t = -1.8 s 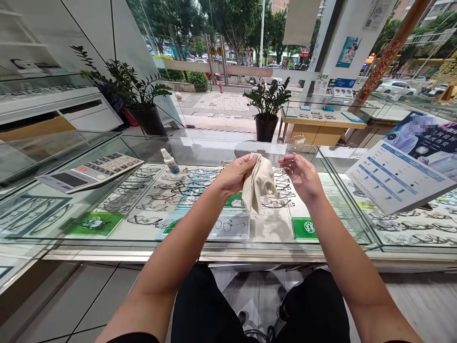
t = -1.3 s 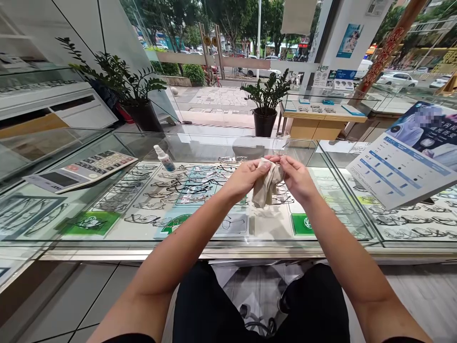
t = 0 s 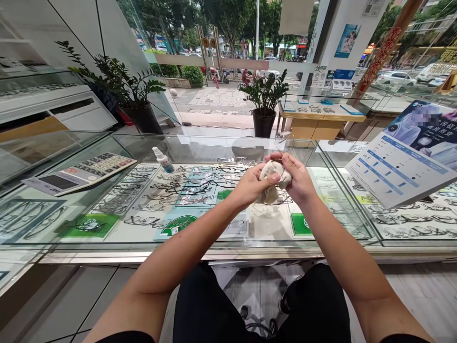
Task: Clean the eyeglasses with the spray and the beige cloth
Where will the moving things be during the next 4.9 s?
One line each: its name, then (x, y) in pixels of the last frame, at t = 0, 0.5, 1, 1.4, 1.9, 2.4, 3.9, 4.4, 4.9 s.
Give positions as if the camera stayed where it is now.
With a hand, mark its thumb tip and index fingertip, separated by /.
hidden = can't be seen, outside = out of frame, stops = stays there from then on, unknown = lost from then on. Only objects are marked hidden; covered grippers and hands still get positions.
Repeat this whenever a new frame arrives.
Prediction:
beige cloth: (273, 180) (274, 184) (272, 184) (271, 185) (272, 187) (269, 188) (258, 172) (260, 178) (257, 178)
thin metal-framed eyeglasses: (276, 165) (277, 165) (274, 162) (273, 161) (274, 158) (273, 158) (267, 163) stops
left hand: (285, 176)/(280, 173) (283, 174)/(279, 177) (286, 176)/(278, 173) (284, 171)/(277, 170) (277, 165)/(274, 177) (281, 171)/(279, 167) (258, 149)/(260, 166) (270, 165)/(263, 167) (275, 173)/(264, 168)
right hand: (281, 154)/(272, 157) (281, 156)/(273, 159) (278, 159)/(268, 159) (277, 161)/(263, 161) (275, 162)/(268, 163) (274, 165)/(268, 164) (275, 165)/(271, 171) (271, 172)/(270, 181) (267, 179)/(269, 188)

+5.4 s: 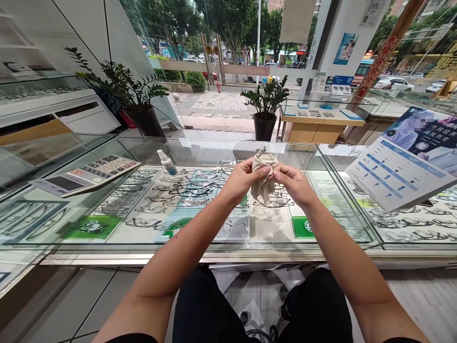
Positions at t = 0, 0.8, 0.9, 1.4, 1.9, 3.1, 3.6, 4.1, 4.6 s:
beige cloth: (263, 177) (258, 181) (259, 180) (261, 178) (262, 175) (241, 165) (251, 173) (241, 169) (220, 108)
thin metal-framed eyeglasses: (267, 164) (266, 165) (266, 166) (267, 165) (268, 165) (274, 162) (268, 167) (274, 163) (273, 98)
left hand: (274, 168)/(271, 164) (275, 165)/(267, 172) (269, 159)/(264, 172) (278, 173)/(267, 169) (274, 169)/(267, 164) (265, 161)/(251, 165) (274, 183)/(269, 155) (267, 170)/(252, 148) (265, 107)/(234, 78)
right hand: (273, 172)/(269, 180) (268, 179)/(265, 188) (268, 178)/(267, 188) (271, 175)/(269, 184) (272, 173)/(269, 181) (287, 163)/(288, 174) (279, 170)/(283, 182) (291, 172)/(293, 154) (293, 120)/(309, 82)

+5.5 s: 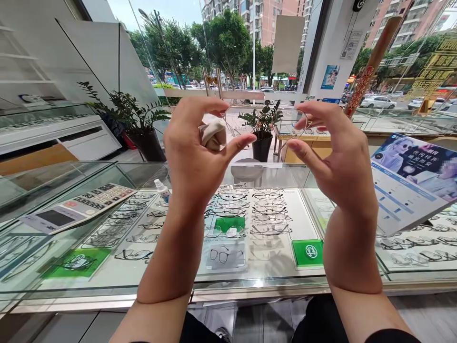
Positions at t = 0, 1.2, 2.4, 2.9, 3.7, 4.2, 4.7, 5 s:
beige cloth: (213, 134) (216, 136) (224, 140) (226, 139) (229, 137) (233, 138) (227, 141) (227, 143)
thin metal-framed eyeglasses: (261, 125) (264, 125) (265, 115) (268, 116) (272, 121) (275, 118) (273, 113) (272, 114)
left hand: (261, 149)/(232, 112) (258, 142)/(236, 112) (259, 129)/(230, 102) (264, 135)/(232, 111) (266, 135)/(238, 118) (267, 133)/(247, 112) (265, 132)/(234, 110) (262, 133)/(231, 107)
right hand: (287, 143)/(288, 109) (287, 141)/(290, 112) (290, 134)/(296, 105) (292, 135)/(297, 104) (291, 134)/(300, 110) (290, 133)/(302, 95) (292, 133)/(303, 100) (292, 132)/(301, 101)

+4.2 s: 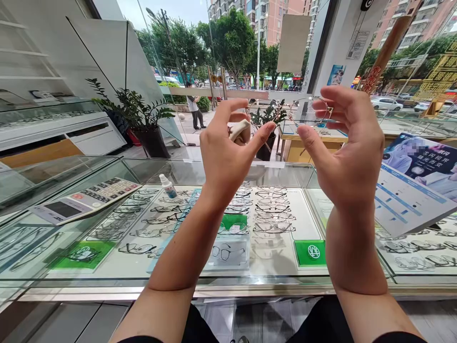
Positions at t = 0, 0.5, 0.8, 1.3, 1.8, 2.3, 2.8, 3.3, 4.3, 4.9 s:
beige cloth: (240, 131) (235, 134) (235, 136) (230, 132) (230, 136) (233, 137) (237, 134) (237, 131) (233, 136) (233, 137)
thin metal-framed eyeglasses: (284, 111) (282, 107) (281, 107) (273, 107) (270, 106) (272, 106) (276, 110) (280, 114) (277, 108) (276, 108)
left hand: (276, 127)/(255, 106) (274, 125)/(243, 102) (270, 126)/(240, 99) (260, 122)/(240, 89) (257, 129)/(227, 96) (266, 127)/(233, 96) (270, 125)/(244, 100) (270, 124)/(247, 109) (264, 127)/(237, 100) (263, 129)/(235, 100)
right hand: (300, 126)/(314, 87) (301, 127)/(313, 94) (301, 126)/(312, 94) (306, 126)/(305, 101) (306, 122)/(304, 101) (305, 119)/(303, 101) (307, 120)/(302, 109) (317, 113)/(308, 111) (324, 110)/(313, 101) (320, 112)/(317, 105)

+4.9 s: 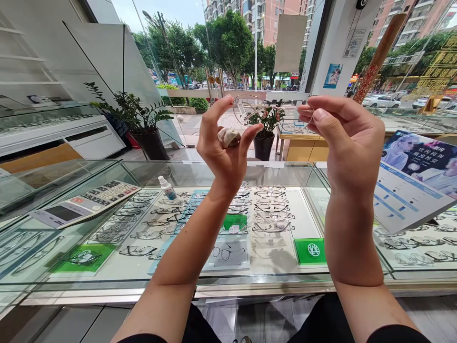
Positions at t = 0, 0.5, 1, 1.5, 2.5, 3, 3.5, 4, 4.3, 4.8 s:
beige cloth: (229, 138) (236, 135) (236, 133) (230, 138) (238, 138) (248, 141) (239, 140) (223, 170) (227, 193) (229, 209)
thin metal-framed eyeglasses: (271, 109) (273, 109) (273, 109) (270, 114) (279, 129) (268, 124) (268, 133) (235, 177) (235, 199) (235, 214)
left hand: (258, 129)/(230, 102) (267, 125)/(241, 97) (273, 126)/(244, 98) (265, 124)/(237, 87) (278, 135)/(261, 95) (290, 135)/(273, 148) (280, 137)/(263, 146) (235, 177)/(233, 181) (227, 202)/(228, 205) (227, 218)/(228, 220)
right hand: (313, 112)/(310, 105) (313, 110)/(305, 103) (312, 114)/(303, 108) (308, 118)/(302, 111) (284, 132)/(283, 140) (270, 133)/(269, 137) (275, 137)/(277, 144) (292, 159)/(310, 179) (291, 164)/(308, 181) (288, 167)/(306, 182)

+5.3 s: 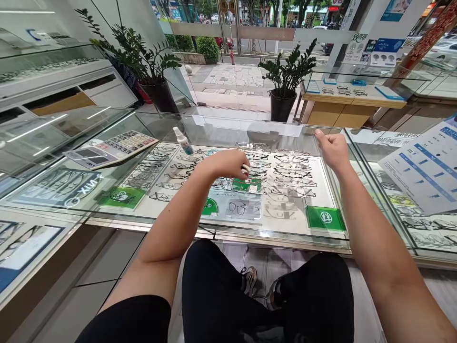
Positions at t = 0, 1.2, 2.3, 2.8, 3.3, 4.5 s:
beige cloth: (245, 170) (247, 183) (245, 162) (242, 156) (264, 152) (264, 153)
dark-framed eyeglasses: hidden (253, 159) (254, 157) (256, 160) (288, 136) (288, 141)
left hand: (243, 178)/(241, 180) (240, 190)/(239, 191) (242, 168)/(245, 168) (246, 165)/(244, 166) (294, 131)/(281, 134) (291, 142)/(281, 147)
right hand: (313, 128)/(330, 147) (309, 128)/(328, 149) (309, 129)/(328, 149) (312, 126)/(330, 145) (300, 140)/(296, 144) (294, 137)/(295, 144)

